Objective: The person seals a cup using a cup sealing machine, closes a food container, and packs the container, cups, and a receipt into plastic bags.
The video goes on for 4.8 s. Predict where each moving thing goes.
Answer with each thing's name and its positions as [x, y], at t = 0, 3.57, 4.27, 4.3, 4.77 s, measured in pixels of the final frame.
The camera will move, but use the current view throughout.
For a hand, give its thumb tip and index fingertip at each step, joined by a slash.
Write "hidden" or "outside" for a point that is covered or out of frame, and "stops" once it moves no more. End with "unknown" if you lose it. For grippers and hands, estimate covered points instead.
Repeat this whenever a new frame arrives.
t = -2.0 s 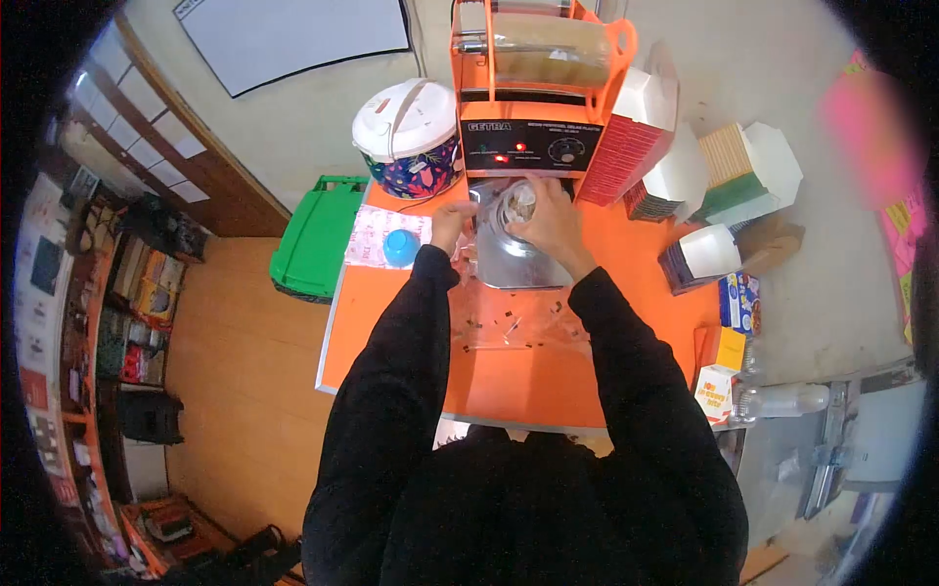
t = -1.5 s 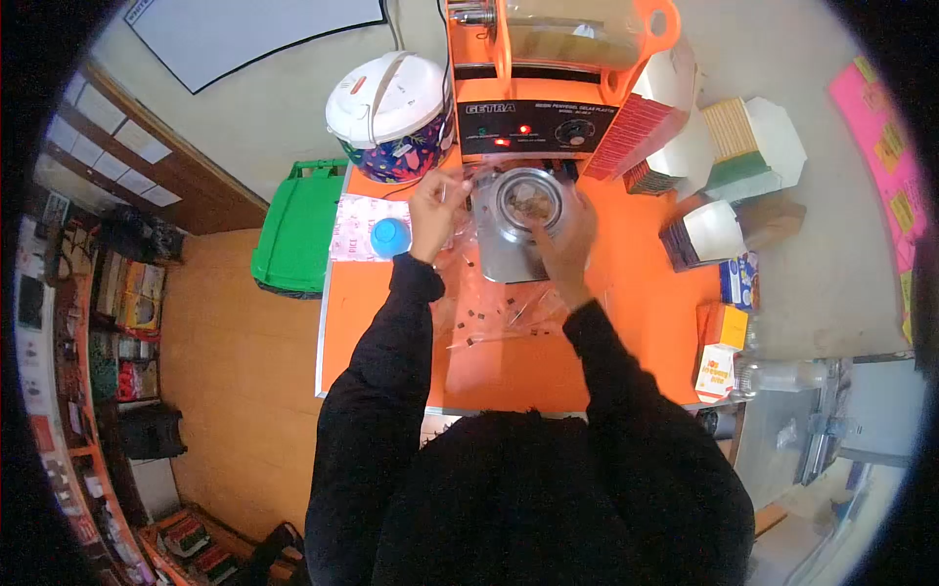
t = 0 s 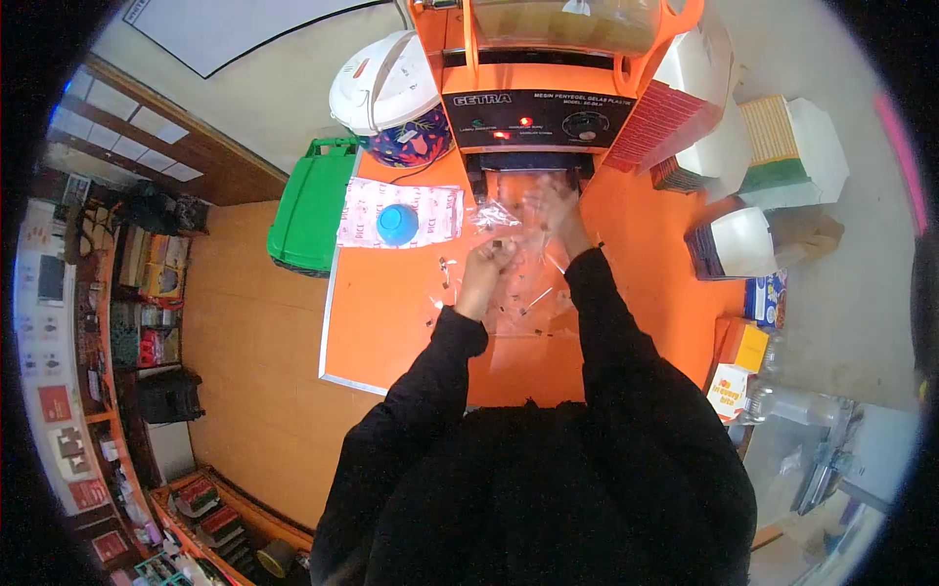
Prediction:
sealer lever with black grip: hidden hidden [725, 140] [715, 148] [728, 168]
clear sealing film strip: [506, 278] [527, 255] [548, 244] [548, 244] [542, 274]
left hand: [514, 245]/[520, 244] [501, 177]/[505, 177] [490, 143]/[433, 115] [490, 153]/[434, 124] [494, 226]/[472, 204]

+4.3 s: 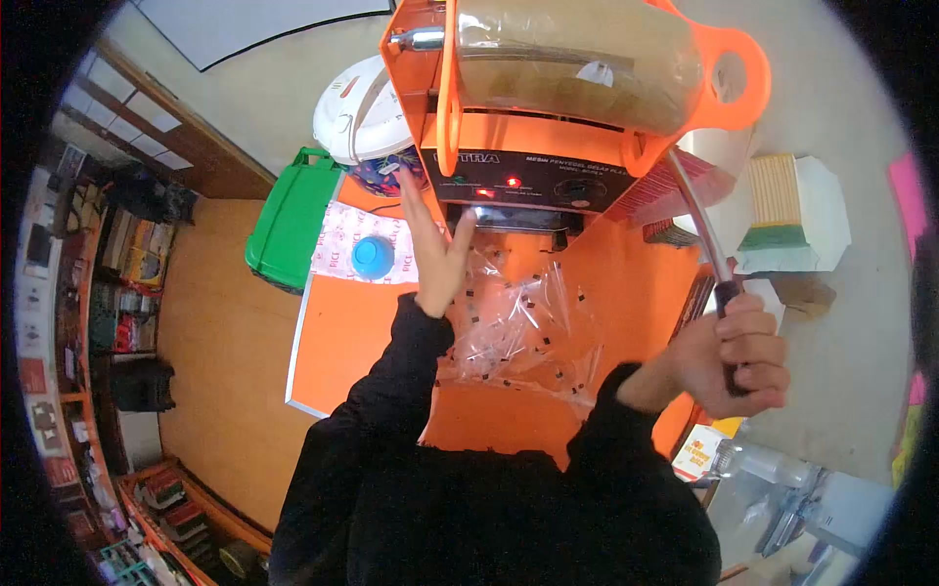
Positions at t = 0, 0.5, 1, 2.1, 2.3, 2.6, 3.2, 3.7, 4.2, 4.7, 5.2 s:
metal sliding tray of cup sealer: [521, 220] [521, 220] [521, 220] [521, 220] [521, 220] [521, 220] [521, 220] [521, 220] [521, 220] [514, 241] [519, 279]
sealer lever with black grip: [728, 290] [731, 302] [733, 303] [740, 298] [740, 297] [744, 276] outside hidden hidden hidden hidden
clear sealing film strip: [521, 322] [515, 337] [513, 338] [507, 357] [507, 357] [507, 357] [509, 339] [507, 345] [477, 351] [461, 394] [435, 378]
roll of sealing film: [575, 62] [575, 62] [575, 62] [597, 54] [596, 55] [578, 49] [578, 49] [574, 42] [578, 70] stops
left hand: [470, 213]/[411, 174] [470, 280]/[450, 252] [481, 295]/[488, 287] [573, 72]/outside [562, 64]/outside [390, 225]/[360, 205] [490, 277]/[466, 241] [490, 346]/[501, 330] [467, 387]/[482, 365] [382, 385]/[397, 312] [312, 270]/[321, 221]
right hand: [794, 407]/[757, 373] [781, 398]/[749, 368] [782, 392]/[749, 368] [780, 398]/[749, 372] [781, 399]/[749, 371] [810, 368]/[774, 343] unknown

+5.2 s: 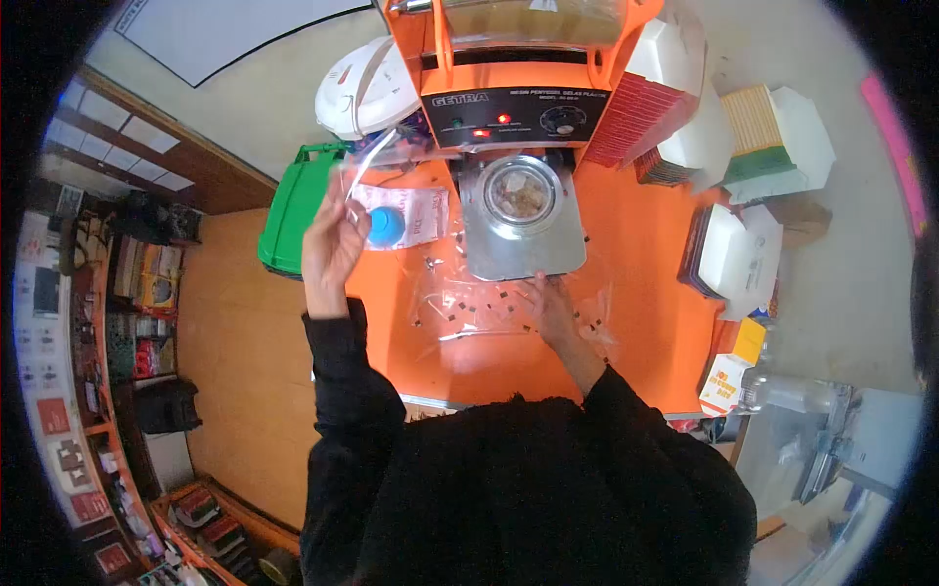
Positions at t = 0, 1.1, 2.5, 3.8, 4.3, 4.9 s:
clear plastic cup of iced drink: [521, 192] [474, 183] [204, 549] [168, 545] stops
clear sealing film strip: [455, 286] [494, 301] hidden hidden hidden hidden
left hand: [334, 208]/[339, 171] [478, 219]/[498, 217] [213, 546]/[210, 532] [171, 549]/[175, 549] [170, 560]/[172, 566] [157, 535]/[157, 538]
right hand: [542, 271]/[535, 261] [506, 217]/[528, 142] [208, 554]/[191, 548] [165, 546]/[165, 549] [162, 550]/[160, 551] [168, 532]/[167, 532]

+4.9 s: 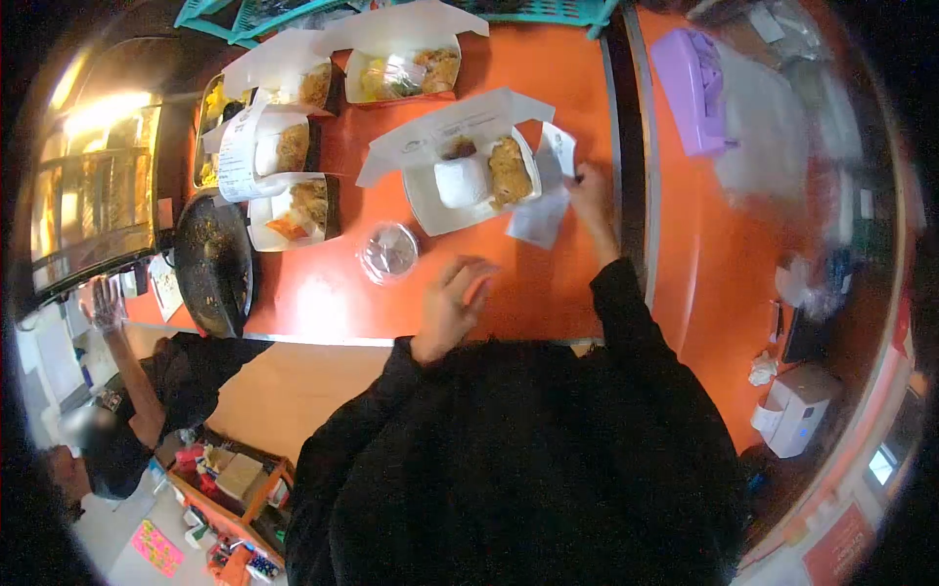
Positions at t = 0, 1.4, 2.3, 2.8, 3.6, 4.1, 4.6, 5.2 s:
orange Mang Katsu food box: [467, 173] [467, 173] [466, 172] [472, 168] [474, 172] [481, 161] [481, 163] [491, 155]
white paper receipt: [546, 188] [610, 278] [526, 219] [523, 230] stops
left hand: [489, 287]/[489, 267] [557, 378]/[555, 293] [378, 169]/[367, 169] [420, 175]/[410, 156] [422, 219]/[431, 150] [435, 193]/[465, 146] [452, 211]/[486, 171] [471, 198]/[490, 164]
right hand: [562, 181]/[573, 174] [649, 243]/[659, 204] [546, 206]/[566, 191] [526, 168]/[538, 154] [503, 210]/[529, 151] [512, 199]/[504, 143] [729, 112]/[744, 121] [718, 164]/[722, 164]

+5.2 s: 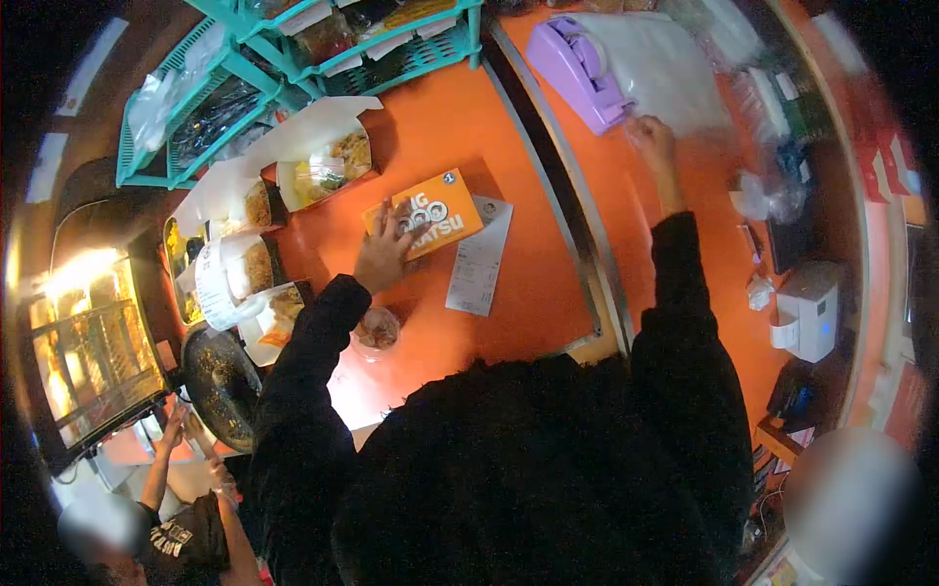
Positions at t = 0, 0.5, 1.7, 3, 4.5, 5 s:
clear plastic bag: hidden hidden [655, 115] [482, 370] [485, 431] [481, 342]
left hand: [422, 258]/[426, 223] [412, 255]/[413, 217] [617, 217]/[635, 179] [383, 450]/[365, 423] [393, 440]/[416, 421] [399, 376]/[416, 351]
right hand: [628, 128]/[632, 126] [429, 257]/[435, 262] [674, 91]/[676, 87] [559, 326]/[554, 318] [571, 376]/[575, 357] [546, 329]/[544, 289]

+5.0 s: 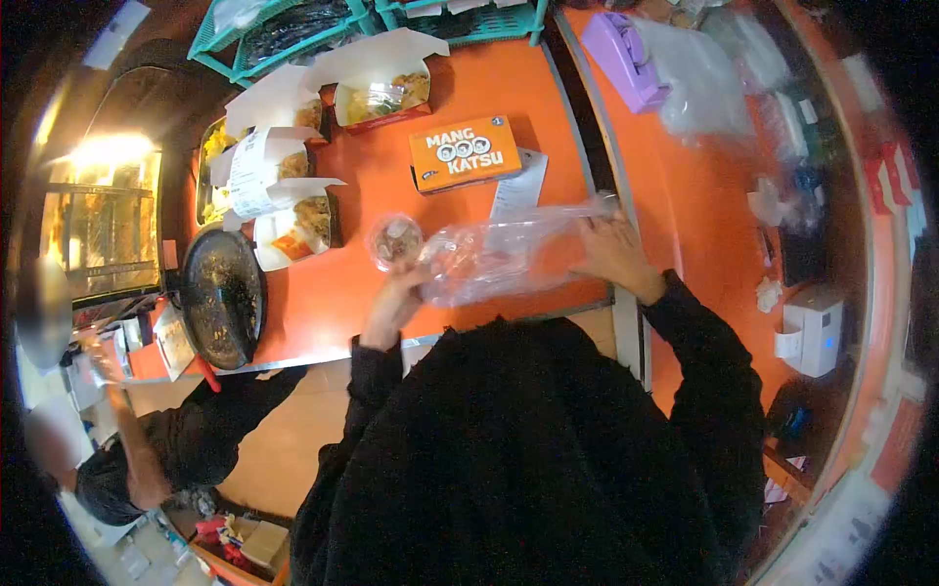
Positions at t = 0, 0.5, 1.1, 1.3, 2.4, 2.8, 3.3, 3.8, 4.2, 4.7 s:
orange Mang Katsu food box: [464, 152] [464, 152] [464, 152] [464, 152] [464, 152] [460, 151] [521, 259] [525, 276] [528, 272] [522, 256]
clear plastic bag: [506, 252] [537, 256] [462, 233] [451, 224] [513, 248] [506, 257] [451, 241] [516, 281] [524, 281] [524, 254]
left hand: [420, 259]/[442, 242] [496, 256]/[493, 247] [490, 254]/[493, 244] [464, 255]/[471, 237] [362, 137]/[353, 121] [431, 154]/[427, 165] [460, 261]/[456, 249] [457, 258]/[452, 247] [473, 305]/[461, 298] [487, 272]/[479, 259]
right hand: [568, 264]/[571, 226] [577, 271]/[565, 235] [226, 5]/[231, 4] [221, 7]/[223, 5] [519, 256]/[520, 248] [487, 135]/[502, 142] [566, 229]/[559, 216] [554, 268]/[565, 242] [561, 265]/[570, 244] [562, 241]/[583, 224]

